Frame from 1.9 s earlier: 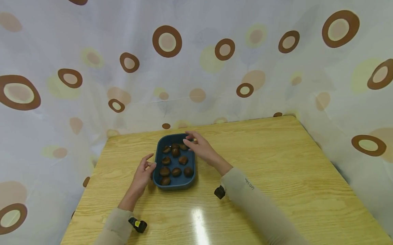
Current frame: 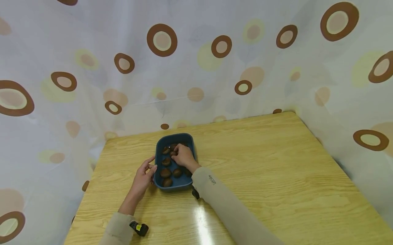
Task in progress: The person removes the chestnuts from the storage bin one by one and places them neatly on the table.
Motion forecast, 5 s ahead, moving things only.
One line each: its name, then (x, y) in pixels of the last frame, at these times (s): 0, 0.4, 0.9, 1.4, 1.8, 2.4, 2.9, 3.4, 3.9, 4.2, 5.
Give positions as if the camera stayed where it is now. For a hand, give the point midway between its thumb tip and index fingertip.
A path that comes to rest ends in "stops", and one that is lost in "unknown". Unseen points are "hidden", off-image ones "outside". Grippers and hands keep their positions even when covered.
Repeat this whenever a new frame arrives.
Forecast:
brown chestnut: (173, 154) (174, 154) (174, 153) (172, 149) (175, 143) (198, 132) (208, 134) (210, 140) stops
right hand: (179, 152) (180, 152) (180, 151) (178, 148) (181, 141) (203, 132) (212, 133) (214, 138) (214, 140) (215, 140) (216, 136)

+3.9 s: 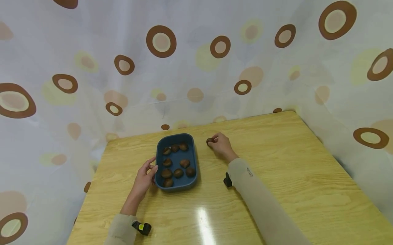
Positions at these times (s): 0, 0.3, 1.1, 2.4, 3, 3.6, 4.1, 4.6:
right hand: (214, 140) (215, 140) (216, 136) (175, 148) (173, 155) (171, 162) (172, 164) (173, 161)

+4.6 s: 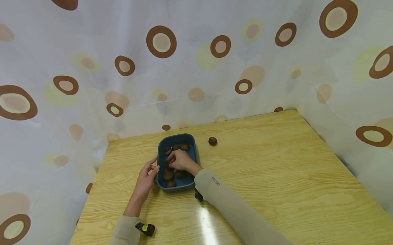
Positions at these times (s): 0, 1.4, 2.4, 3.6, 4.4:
brown chestnut: (169, 164) (189, 142) (218, 136) (221, 140) (221, 139)
right hand: (174, 161) (195, 141) (223, 134) (225, 138) (225, 137)

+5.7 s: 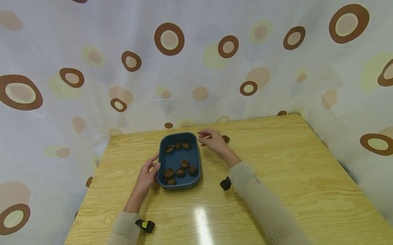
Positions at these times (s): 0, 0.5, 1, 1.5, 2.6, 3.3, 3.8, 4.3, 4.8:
brown chestnut: (169, 173) (169, 173) (169, 173) (167, 175) (168, 174) (168, 169) (171, 162) (182, 150) (203, 142)
right hand: (202, 135) (180, 150) (174, 163) (173, 172) (174, 173) (173, 167) (177, 160) (190, 149) (208, 141)

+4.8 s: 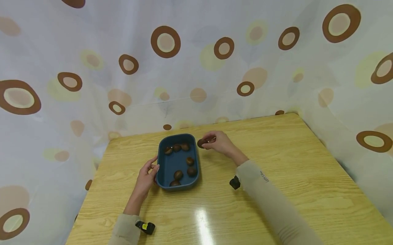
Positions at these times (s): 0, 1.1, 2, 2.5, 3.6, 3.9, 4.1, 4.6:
brown chestnut: (201, 143) (231, 136) (232, 139) stops
right hand: (206, 142) (235, 134) (236, 137) (237, 137) (237, 137) (237, 137) (237, 136) (228, 130)

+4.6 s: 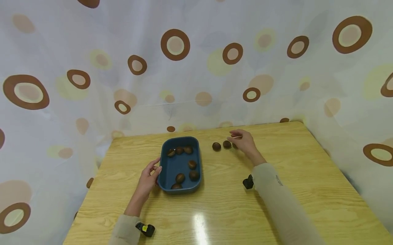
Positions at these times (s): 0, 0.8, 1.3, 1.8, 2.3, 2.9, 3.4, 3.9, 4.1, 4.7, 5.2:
brown chestnut: (171, 152) (171, 152) (171, 152) (172, 160) (172, 163) (171, 163) (170, 159) (182, 150) (188, 147) (219, 139) (240, 137)
right hand: (232, 135) (185, 141) (178, 148) (176, 160) (177, 164) (177, 163) (177, 158) (187, 150) (194, 147) (223, 139) (243, 137)

